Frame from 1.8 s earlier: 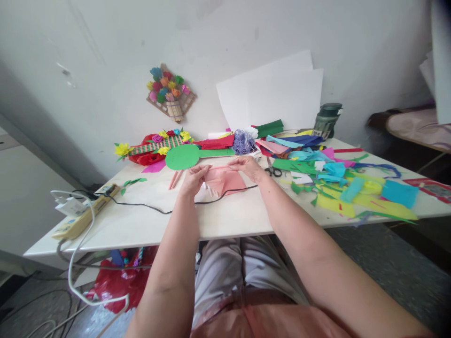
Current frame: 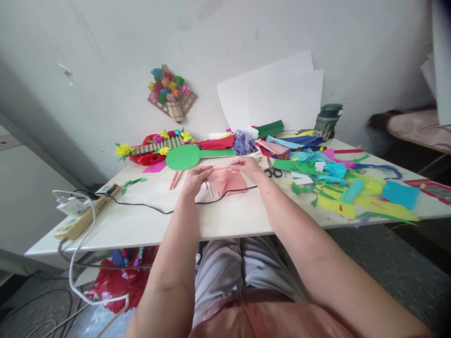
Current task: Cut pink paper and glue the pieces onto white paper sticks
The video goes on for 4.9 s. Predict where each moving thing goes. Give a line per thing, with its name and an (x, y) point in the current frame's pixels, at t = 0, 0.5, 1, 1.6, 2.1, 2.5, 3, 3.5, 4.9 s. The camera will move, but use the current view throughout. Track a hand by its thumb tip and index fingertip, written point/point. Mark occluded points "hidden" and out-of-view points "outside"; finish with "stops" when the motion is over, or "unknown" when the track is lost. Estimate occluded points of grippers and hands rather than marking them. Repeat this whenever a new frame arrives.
left hand: (213, 171)/(212, 168) (210, 169)/(212, 170) (210, 171)/(211, 165) (211, 172)/(211, 167) (209, 171)/(208, 164) (212, 172)/(212, 166) (212, 174)/(214, 172) (217, 177)/(216, 178) (218, 176)/(216, 183)

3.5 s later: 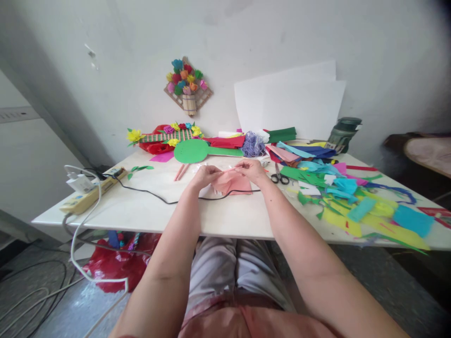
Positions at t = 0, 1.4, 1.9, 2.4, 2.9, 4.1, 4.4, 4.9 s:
left hand: (223, 175)/(222, 176) (225, 174)/(221, 181) (224, 176)/(223, 180) (228, 170)/(223, 174) (229, 166)/(223, 170) stops
right hand: (235, 169)/(235, 168) (233, 167)/(235, 168) (233, 168)/(234, 167) (236, 163)/(237, 164) (236, 162)/(237, 163) (234, 166)/(235, 168) (234, 165)/(235, 168) (237, 160)/(238, 167)

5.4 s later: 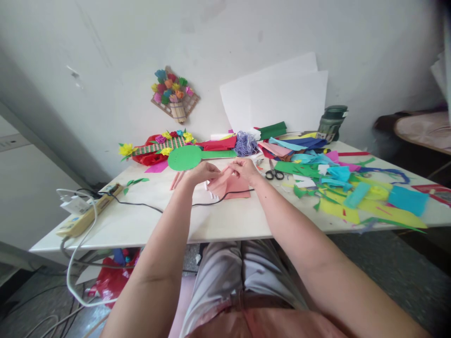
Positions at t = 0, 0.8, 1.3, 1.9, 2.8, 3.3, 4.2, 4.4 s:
white corded hot glue gun: (257, 161) (257, 161) (257, 161) (257, 161) (246, 165) (246, 164) (240, 152) (243, 152)
left hand: (222, 175)/(218, 179) (214, 168)/(210, 172) (211, 170)/(208, 173) (209, 171)/(206, 173) (211, 172)/(208, 175) stops
right hand: (228, 164)/(232, 170) (232, 164)/(231, 163) (230, 170)/(231, 170) (235, 185)/(230, 185) (254, 170)/(258, 163) (256, 169)/(259, 165) (237, 162)/(241, 161) (236, 160)/(242, 160)

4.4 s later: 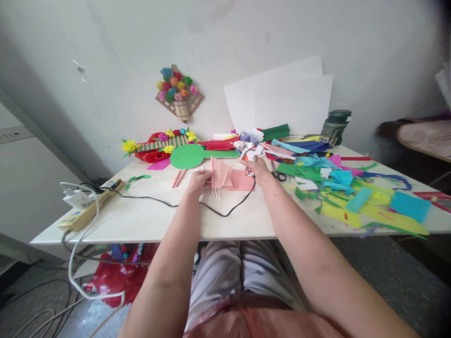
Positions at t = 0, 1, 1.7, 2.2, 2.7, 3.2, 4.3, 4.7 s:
white corded hot glue gun: (250, 151) (261, 150) (245, 154) (241, 158) stops
right hand: (239, 161)/(245, 160) (251, 157)/(251, 154) (232, 165)/(235, 166) (231, 167)/(236, 171) stops

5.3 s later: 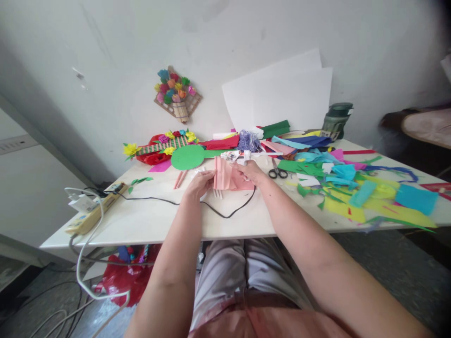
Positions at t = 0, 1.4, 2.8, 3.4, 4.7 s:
pink crepe paper wrapped on a stick: (223, 174) (220, 174) (218, 174) (217, 173) (213, 172)
white corded hot glue gun: (239, 158) (235, 160) (234, 161) (234, 162) (232, 164)
left hand: (218, 172)/(219, 174) (214, 169)/(215, 171) (213, 167)/(213, 171) (212, 166)/(212, 169) (209, 165)/(209, 169)
right hand: (230, 165)/(239, 168) (227, 170)/(234, 170) (226, 171)/(233, 172) (225, 172)/(232, 172) (225, 175)/(231, 174)

